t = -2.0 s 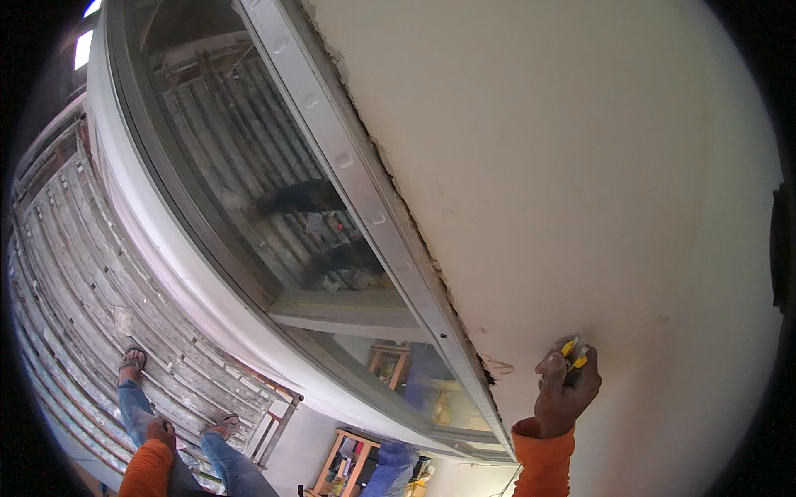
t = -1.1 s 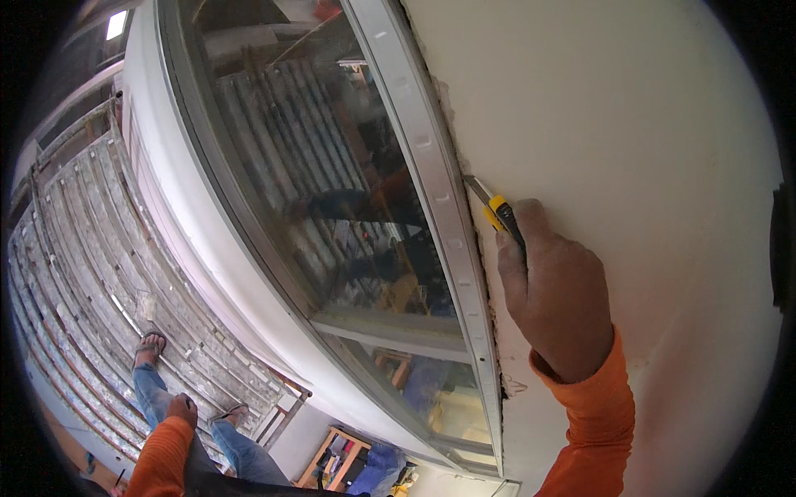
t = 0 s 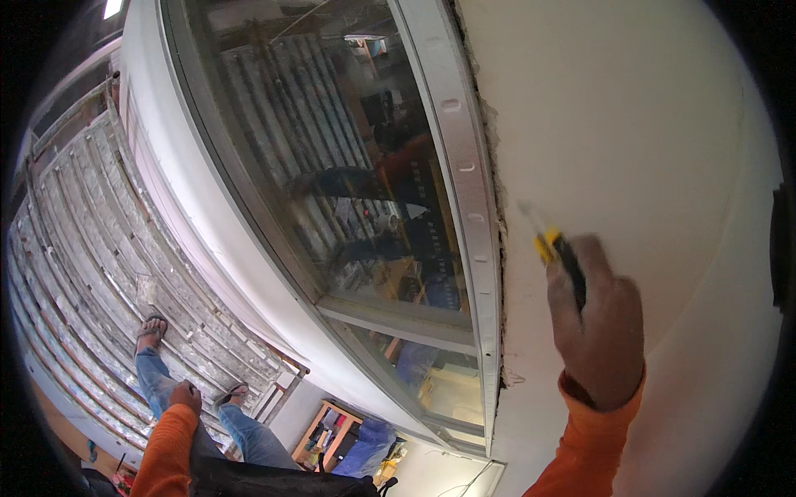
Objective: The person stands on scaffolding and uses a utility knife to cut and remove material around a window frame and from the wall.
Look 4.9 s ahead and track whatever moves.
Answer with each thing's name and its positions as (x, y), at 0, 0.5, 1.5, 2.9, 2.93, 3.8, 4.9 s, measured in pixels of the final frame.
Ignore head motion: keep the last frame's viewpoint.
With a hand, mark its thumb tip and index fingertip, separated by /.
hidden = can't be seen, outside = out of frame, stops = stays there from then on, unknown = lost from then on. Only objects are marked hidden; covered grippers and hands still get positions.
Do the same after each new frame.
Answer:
yellow and black utility knife: (557, 253) (549, 333) (606, 354) (506, 375) (507, 372) (546, 286) outside
left hand: (193, 389)/(191, 390) (194, 384)/(192, 386) (175, 383)/(173, 384) (180, 383)/(177, 383) (180, 381)/(177, 381) (147, 355)/(146, 355) (145, 360)/(131, 349)
right hand: (558, 270)/(568, 265) (549, 343)/(555, 341) (607, 345)/(597, 346) (505, 370)/(514, 355) (505, 368)/(517, 351) (552, 287)/(550, 268) outside

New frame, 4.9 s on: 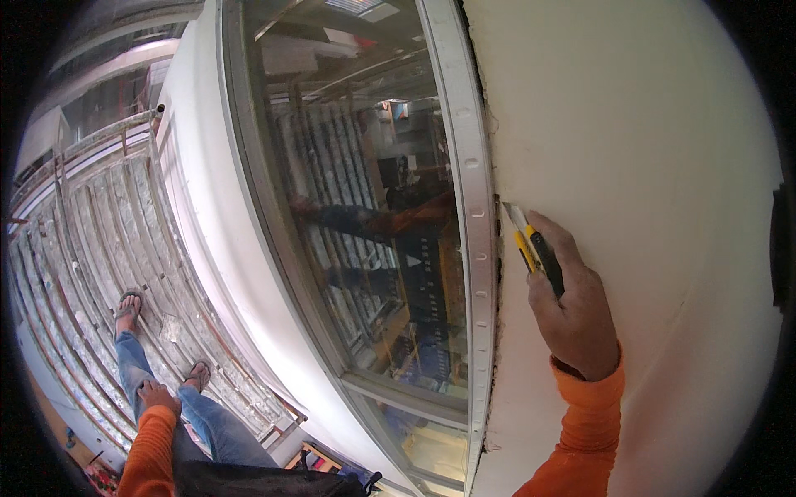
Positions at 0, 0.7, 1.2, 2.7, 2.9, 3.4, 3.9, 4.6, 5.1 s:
yellow and black utility knife: (534, 246) (547, 268) (544, 281) (264, 318) (262, 312) (260, 322) (502, 312) (535, 252) (545, 292)
left hand: (177, 401)/(160, 387) (173, 401)/(160, 393) (169, 398)/(159, 393) (268, 321)/(277, 302) (266, 322)/(274, 305) (261, 325)/(278, 317) (259, 362)/(258, 339) (176, 408)/(166, 402) (173, 403)/(165, 398)
right hand: (546, 266)/(543, 211) (558, 309)/(557, 227) (553, 319)/(557, 240) (284, 342)/(272, 313) (278, 332)/(267, 314) (281, 348)/(271, 335) (488, 326)/(500, 282) (549, 267)/(545, 220) (558, 307)/(560, 263)

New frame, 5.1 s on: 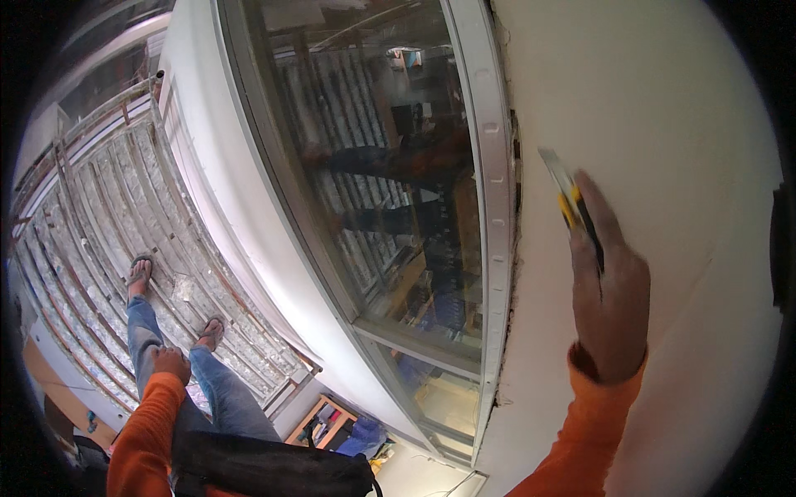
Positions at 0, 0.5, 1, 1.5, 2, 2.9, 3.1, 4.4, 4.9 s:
yellow and black utility knife: (573, 209) (547, 316) (542, 280) (546, 250) (555, 295) (547, 375) (550, 354) (550, 339) (552, 340)
left hand: (185, 360)/(177, 357) (182, 361)/(175, 357) (185, 364)/(178, 360) (183, 364)/(173, 359) (182, 364)/(175, 360) (182, 363)/(174, 363) (181, 358)/(176, 360) (334, 174)/(328, 173) (434, 304)/(458, 279)
right hand: (589, 227)/(588, 175) (564, 325)/(562, 288) (551, 305)/(552, 266) (557, 276)/(560, 233) (555, 308)/(565, 267) (544, 388)/(546, 362) (539, 366)/(542, 349) (549, 344)/(545, 339) (554, 342)/(547, 344)

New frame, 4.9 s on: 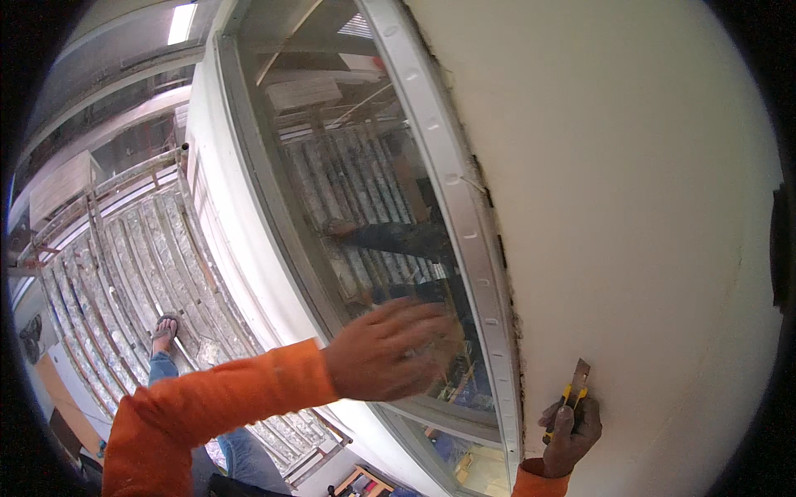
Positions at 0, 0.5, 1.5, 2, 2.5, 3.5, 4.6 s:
yellow and black utility knife: (570, 400) (561, 362) outside (489, 33) outside (456, 2) (468, 32)
left hand: (430, 374)/(450, 348) (275, 114)/(251, 70) (180, 410)/(172, 400) (194, 403)/(186, 397) (170, 391)/(164, 388) (157, 380)/(152, 378) (149, 379)/(145, 376)
right hand: (571, 402)/(566, 404) (562, 365)/(558, 367) (462, 7)/outside (501, 49)/(482, 26) outside (484, 12)/outside (498, 45)/(470, 18)

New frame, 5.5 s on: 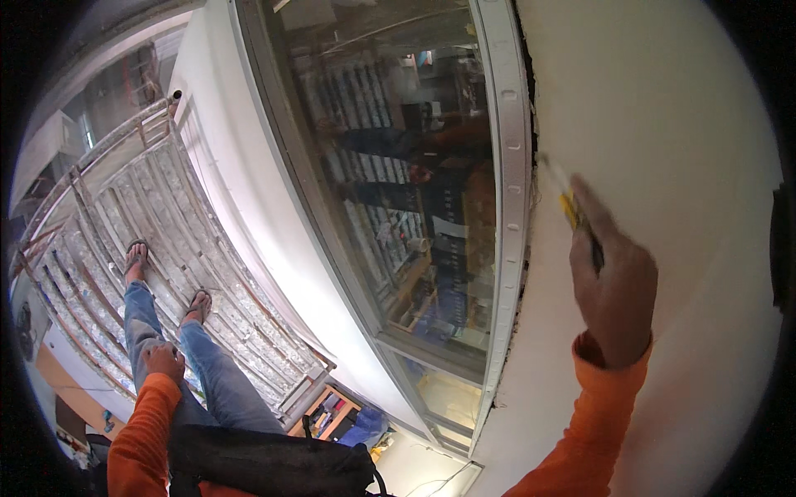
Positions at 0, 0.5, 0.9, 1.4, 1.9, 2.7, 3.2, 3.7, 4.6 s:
yellow and black utility knife: (573, 209) (582, 234) (555, 302) (541, 306) (565, 290) (567, 76) outside outside (571, 91)
left hand: (178, 356)/(171, 354) (177, 356)/(170, 354) (174, 353)/(168, 352) (174, 356)/(168, 355) (177, 354)/(170, 354) (176, 351)/(171, 351) (173, 345)/(170, 345) (168, 341)/(165, 340) (167, 341)/(163, 343)
right hand: (585, 228)/(581, 175) (592, 255)/(589, 209) (568, 304)/(569, 266) (517, 300)/(536, 282) (556, 282)/(556, 275) (577, 91)/(579, 74) outside outside (594, 85)/(572, 47)

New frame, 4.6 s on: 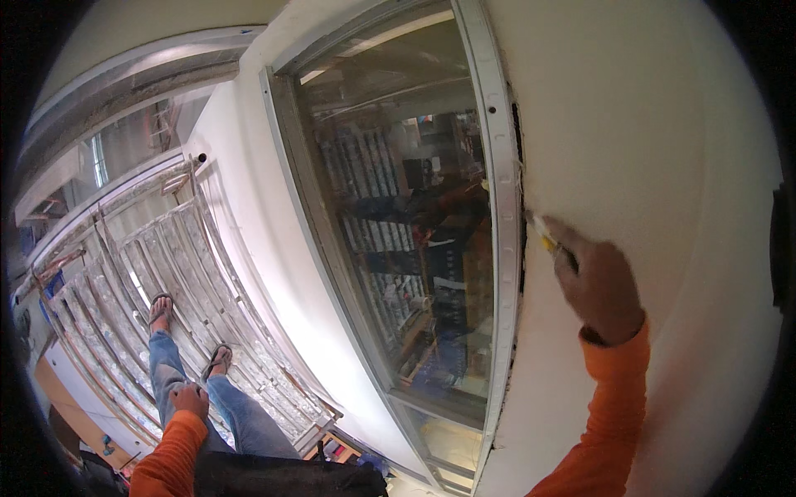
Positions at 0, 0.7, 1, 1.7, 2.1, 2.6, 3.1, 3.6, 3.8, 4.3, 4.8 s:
yellow and black utility knife: (552, 245) (550, 207) (548, 253) (550, 270) (564, 269) (531, 267) (529, 264) (505, 308) (511, 333) (516, 316) (575, 175)
left hand: (202, 391)/(198, 392) (200, 388)/(197, 390) (200, 388)/(198, 389) (198, 385)/(195, 386) (188, 378)/(185, 381) (188, 372)/(185, 373) (207, 343)/(200, 342) (188, 347)/(183, 346) (210, 308)/(207, 306) (213, 340)/(209, 332) (226, 397)/(216, 392)
right hand: (569, 239)/(559, 208) (561, 231)/(556, 189) (554, 267)/(555, 229) (557, 279)/(556, 240) (560, 281)/(568, 255) (529, 282)/(537, 274) (526, 282)/(532, 279) (489, 313)/(504, 299) (491, 331)/(500, 331) (517, 315)/(513, 314) (574, 185)/(580, 165)

